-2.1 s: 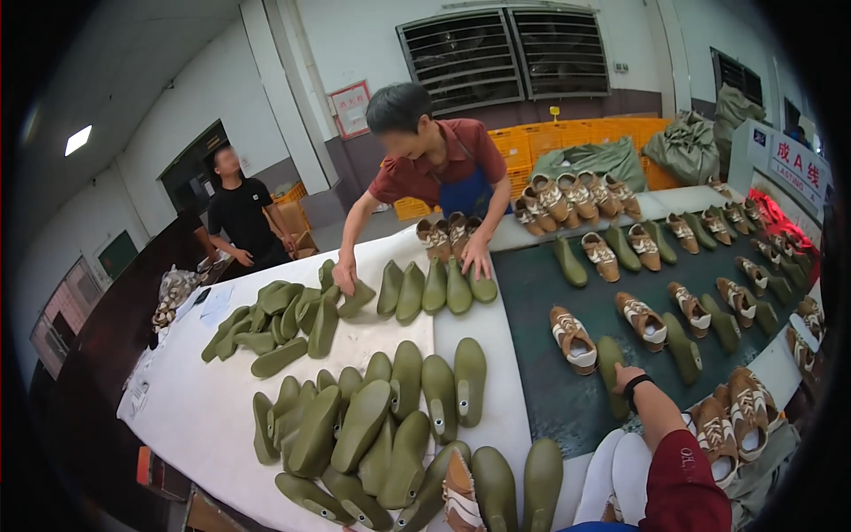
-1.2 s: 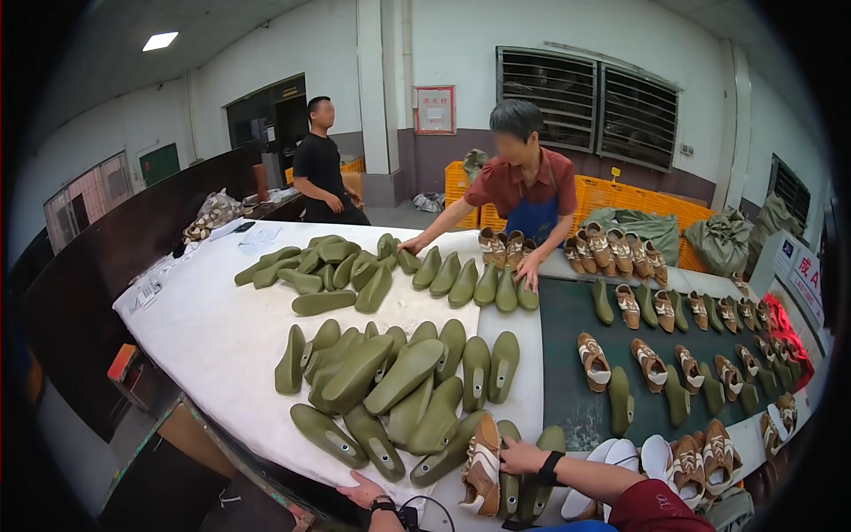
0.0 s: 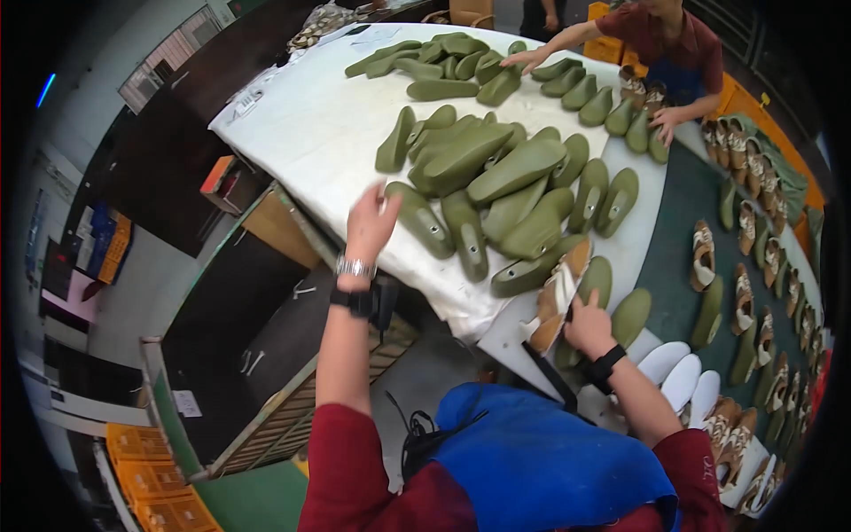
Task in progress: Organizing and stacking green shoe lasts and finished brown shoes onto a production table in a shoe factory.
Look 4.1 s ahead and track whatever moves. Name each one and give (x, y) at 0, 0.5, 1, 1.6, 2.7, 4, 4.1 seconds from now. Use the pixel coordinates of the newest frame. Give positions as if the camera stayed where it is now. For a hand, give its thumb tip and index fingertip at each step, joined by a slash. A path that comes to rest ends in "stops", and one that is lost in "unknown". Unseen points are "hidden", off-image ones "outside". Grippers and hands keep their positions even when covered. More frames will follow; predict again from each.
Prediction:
green shoe last: (628, 321) (628, 321) (628, 321) (628, 321) (624, 330) (674, 264) (676, 263)
brown shoe with white stripes: (558, 295) (558, 295) (558, 295) (558, 295) (574, 304) (565, 307) (565, 306)
left hand: (401, 199)/(384, 187) (665, 64)/(659, 48) (713, 137)/(713, 109) (528, 291)/(521, 239) (556, 337)/(573, 287) (548, 334)/(563, 293) (547, 336)/(563, 291)
right hand: (571, 323)/(578, 295) (573, 324)/(583, 274) (553, 273)/(534, 237) (587, 329)/(610, 317) (605, 346)/(625, 327) (646, 267)/(650, 254) (640, 261)/(645, 245)

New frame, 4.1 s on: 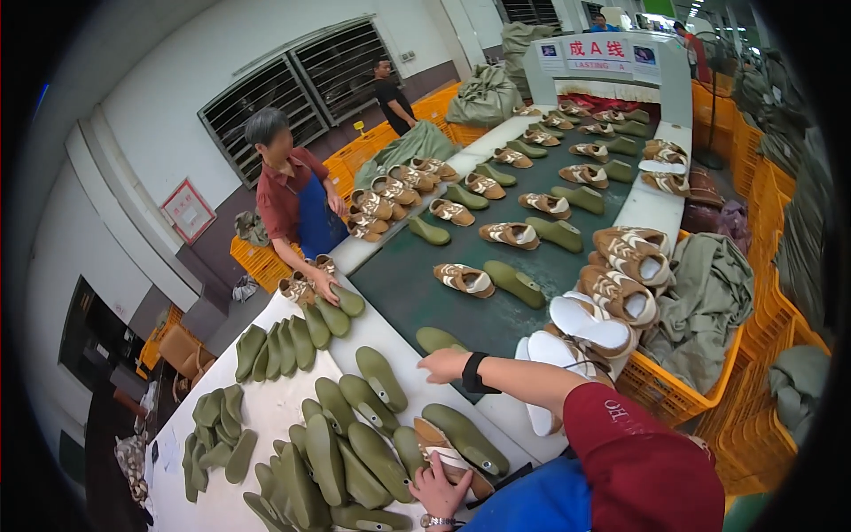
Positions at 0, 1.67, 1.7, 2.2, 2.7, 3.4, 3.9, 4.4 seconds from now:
green shoe last: (440, 344) (480, 318) stops
brown shoe with white stripes: (449, 458) (626, 263) (627, 261) (563, 316) (572, 329) (562, 316) (574, 302) (557, 304)
left hand: (473, 475)/(436, 456) (589, 340)/(559, 314) (580, 339)/(551, 317) (521, 360)/(534, 346) (538, 383)/(528, 353) (523, 358)/(532, 343) (551, 384)/(534, 342) (489, 355)/(502, 347)
right hand: (430, 379)/(419, 367) (619, 334)/(601, 292) (617, 332)/(603, 289) (568, 387)/(545, 329) (594, 310)/(566, 278) (559, 333)/(541, 330) (591, 291)/(574, 290) (580, 292)/(563, 288)

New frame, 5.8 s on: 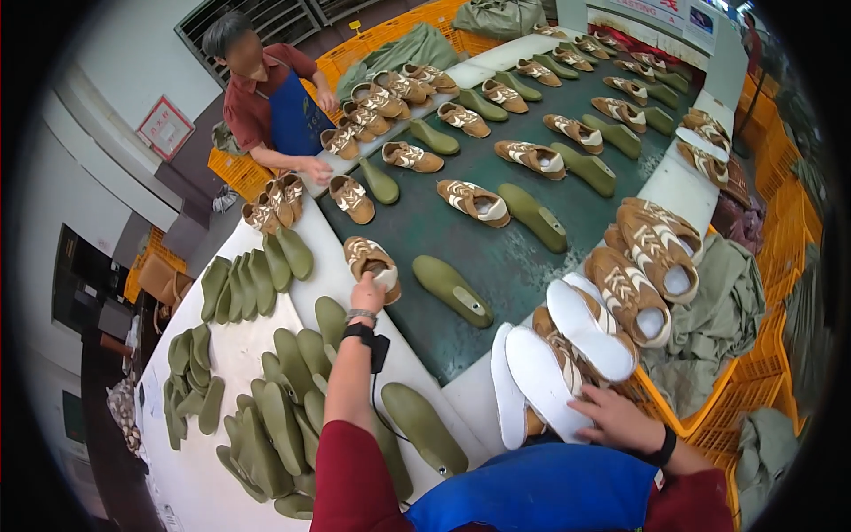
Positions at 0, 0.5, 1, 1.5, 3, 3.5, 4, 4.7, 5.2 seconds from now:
brown shoe with white stripes: (372, 269) (387, 255) (429, 253) stops
left hand: (384, 285)/(373, 275) (392, 292)/(383, 273) (493, 418)/(488, 386) (510, 426)/(503, 393) (486, 398)/(480, 394) (483, 396)/(477, 393) (485, 402)/(478, 403) (500, 404)/(490, 413) (487, 409)/(484, 417)
right hand: (582, 435)/(574, 407) (581, 424)/(576, 396) (566, 419)/(574, 375) (562, 416)/(566, 373) unknown

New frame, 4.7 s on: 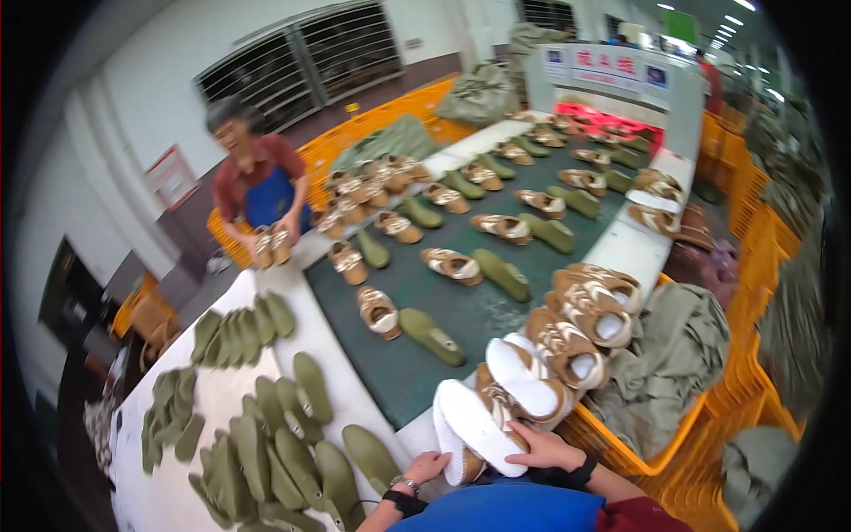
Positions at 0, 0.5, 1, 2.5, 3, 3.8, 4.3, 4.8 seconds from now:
bunch of brown shoes: (273, 245) (273, 245) (273, 245) (260, 301) (454, 421) (513, 410) (498, 406) (488, 409)
brown shoe with white insole: (481, 426) (481, 426) (481, 426) (481, 426) (481, 426) (481, 426) (481, 426) (440, 447)
left hand: (449, 455)/(442, 465) (434, 457)/(435, 466) (329, 494)/(321, 471) (237, 359)/(242, 336) (418, 430)/(420, 390) (465, 414)/(486, 407) (419, 451)/(436, 422) (422, 470)/(429, 445)
right hand: (510, 460)/(511, 422) (508, 452)/(504, 414) (502, 457)/(497, 415) (277, 304)/(272, 295) (499, 409)/(489, 416) (574, 355)/(544, 349) (585, 383)/(572, 367) (482, 449)/(471, 420)

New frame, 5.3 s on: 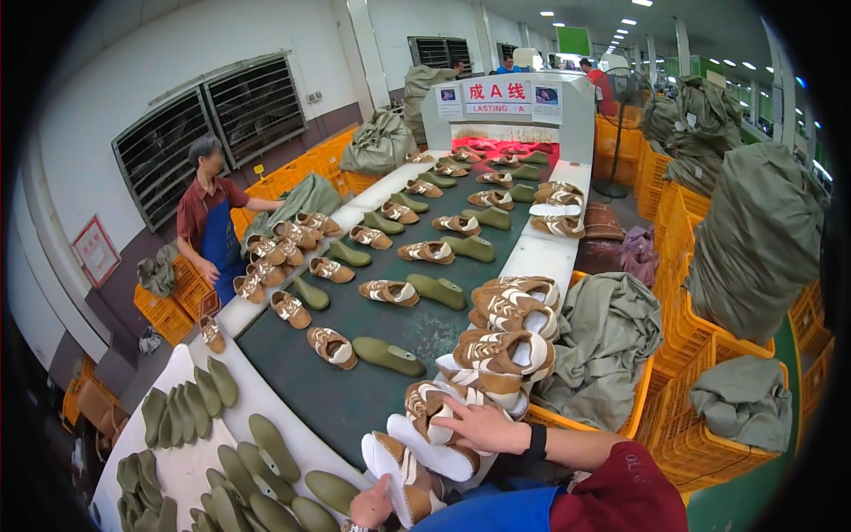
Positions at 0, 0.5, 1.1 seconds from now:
bunch of brown shoes: (443, 423) (470, 418) (470, 418)
brown shoe with white insole: (403, 479) (412, 430) (413, 392)
left hand: (387, 499)/(385, 479) (416, 447)/(402, 434) (386, 441)/(381, 408)
right hand: (456, 444)/(436, 423) (448, 489)/(444, 485) (463, 432)/(458, 401)

